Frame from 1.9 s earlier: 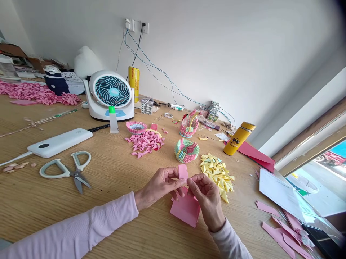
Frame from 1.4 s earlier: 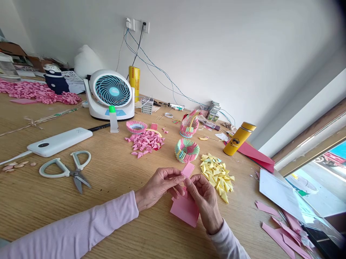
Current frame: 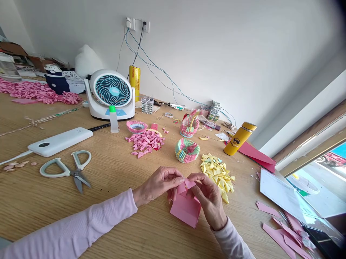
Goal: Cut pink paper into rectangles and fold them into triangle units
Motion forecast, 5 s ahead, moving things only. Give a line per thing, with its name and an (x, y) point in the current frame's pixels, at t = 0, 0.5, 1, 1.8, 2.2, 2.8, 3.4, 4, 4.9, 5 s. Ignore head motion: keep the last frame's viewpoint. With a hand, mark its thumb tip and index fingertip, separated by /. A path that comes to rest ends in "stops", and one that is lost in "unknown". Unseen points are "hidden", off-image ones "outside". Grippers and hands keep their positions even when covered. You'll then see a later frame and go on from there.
small pink paper piece: (185, 185) (187, 186) (187, 182) (187, 184) (187, 186) (184, 178) (189, 176) stops
left hand: (188, 179)/(186, 187) (188, 180)/(186, 189) (188, 181)/(187, 186) (188, 182)/(187, 184) (188, 180)/(186, 183) (184, 172)/(183, 174) (188, 178)/(189, 176) (190, 182)/(191, 180) (187, 178)/(188, 178) (186, 176)/(188, 177)
right hand: (192, 184)/(190, 183) (193, 184)/(188, 187) (190, 180)/(187, 181) (191, 180)/(187, 184) (191, 181)/(189, 185) (187, 178)/(183, 181) (191, 178)/(189, 179) (190, 179)/(189, 184) (189, 180)/(192, 182) (189, 181)/(192, 183)

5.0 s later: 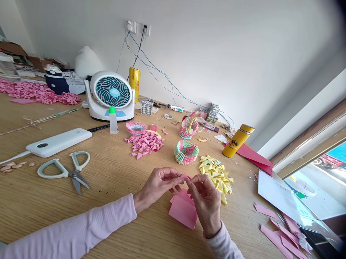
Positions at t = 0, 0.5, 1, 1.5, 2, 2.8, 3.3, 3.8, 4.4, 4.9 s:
small pink paper piece: (186, 178) (184, 173) (183, 175) (185, 181) (184, 181) (184, 189) (182, 188) (183, 188) (181, 185) (182, 182)
left hand: (185, 178)/(187, 178) (181, 173)/(181, 170) (181, 175)/(179, 173) (184, 181)/(183, 178) (186, 181)/(185, 181) (189, 187)/(191, 190) (187, 185)/(186, 187) (188, 183)/(185, 186) (187, 181)/(183, 184) (184, 176)/(183, 181)
right hand: (187, 182)/(191, 185) (186, 180)/(189, 187) (185, 184)/(190, 185) (189, 186)/(187, 177) (186, 182)/(186, 186) (186, 183)/(186, 187) (186, 183)/(186, 186) (188, 182)/(186, 187) (188, 186)/(180, 183) (187, 183)/(184, 180)

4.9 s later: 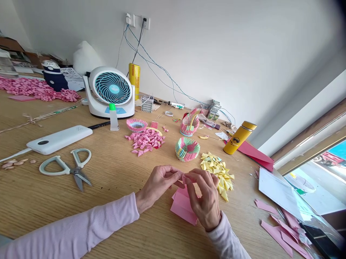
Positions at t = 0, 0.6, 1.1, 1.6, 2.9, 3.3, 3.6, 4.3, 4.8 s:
left hand: (185, 173)/(185, 178) (185, 173)/(184, 177) (186, 176)/(188, 176) (187, 179)/(186, 181) (189, 179)/(186, 183) (189, 178)/(185, 183) (189, 178)/(184, 171) (187, 177)/(185, 177) (188, 183)/(186, 183)
right hand: (189, 180)/(185, 177) (187, 178)/(188, 175) (187, 179)/(190, 171) (189, 179)/(187, 179) (187, 180)/(185, 183) (193, 181)/(190, 171) (191, 177)/(189, 182) (189, 183)/(185, 178) (188, 184)/(185, 183)

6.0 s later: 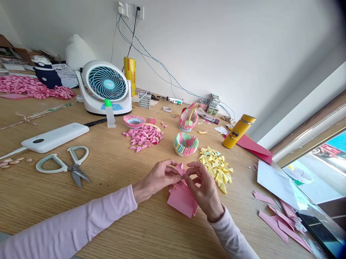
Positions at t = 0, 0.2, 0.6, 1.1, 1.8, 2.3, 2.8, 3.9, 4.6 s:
small pink paper piece: (180, 170) (180, 175) (183, 169) (181, 171) (183, 175) (178, 177) (182, 173) (179, 171) (178, 171)
left hand: (187, 177)/(182, 169) (187, 178)/(185, 170) (185, 168)/(184, 171) (187, 172)/(184, 172) (189, 176)/(184, 175) (186, 173)/(184, 177) (188, 173)/(185, 173) (186, 170)/(183, 174) (188, 175)/(186, 174)
right hand: (186, 176)/(188, 167) (188, 178)/(186, 168) (185, 172)/(184, 171) (185, 171)/(183, 174) (186, 172)/(187, 174) (186, 174)/(187, 175) (188, 173)/(187, 172) (187, 173)/(187, 168) (187, 174)/(186, 170)

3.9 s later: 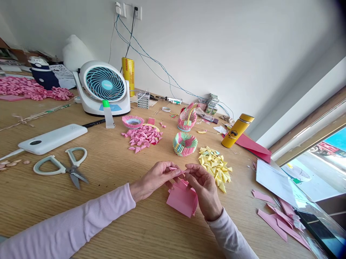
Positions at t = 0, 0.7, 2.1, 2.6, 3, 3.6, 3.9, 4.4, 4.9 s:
small pink paper piece: (178, 171) (177, 171) (179, 175) (179, 174) (180, 176) (181, 175) (180, 174) (179, 176) (182, 178)
left hand: (185, 170)/(182, 174) (187, 175)/(185, 174) (182, 167)/(182, 171) (181, 167)/(181, 171) (186, 173)/(182, 174) (185, 171)/(185, 176) (183, 173)/(185, 178) (179, 176)/(185, 178) (185, 172)/(184, 175)
right hand: (186, 173)/(186, 168) (186, 174)/(184, 170) (184, 173)/(182, 172) (184, 173)/(181, 171) (182, 175)/(181, 172) (183, 174)/(182, 173) (184, 171)/(181, 176) (180, 173)/(181, 176) (185, 173)/(184, 176)

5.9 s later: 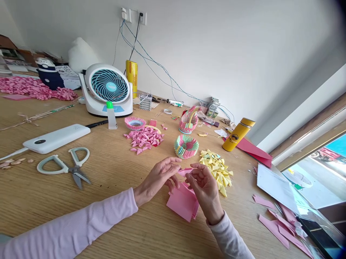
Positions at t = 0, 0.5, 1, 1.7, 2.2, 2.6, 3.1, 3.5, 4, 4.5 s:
small pink paper piece: (184, 172) (182, 174) (183, 174) (182, 175) (183, 175) (183, 178) (181, 179) (183, 181) (183, 182) (186, 177)
left hand: (182, 165)/(183, 165) (185, 174)/(186, 174) (185, 172)/(187, 174) (184, 173)/(183, 175) (185, 174)/(183, 175) (186, 174)/(184, 177) (185, 173)/(183, 175) (186, 173)/(185, 179) (186, 174)/(183, 179) (188, 178)/(187, 186)
right hand: (187, 174)/(191, 168) (185, 173)/(184, 172) (185, 176)/(179, 171) (186, 177)/(177, 172) (184, 177)/(184, 173) (186, 178)/(185, 179) (186, 175)/(183, 175) (186, 176)/(185, 177) (185, 177)/(185, 178) (190, 173)/(189, 172)

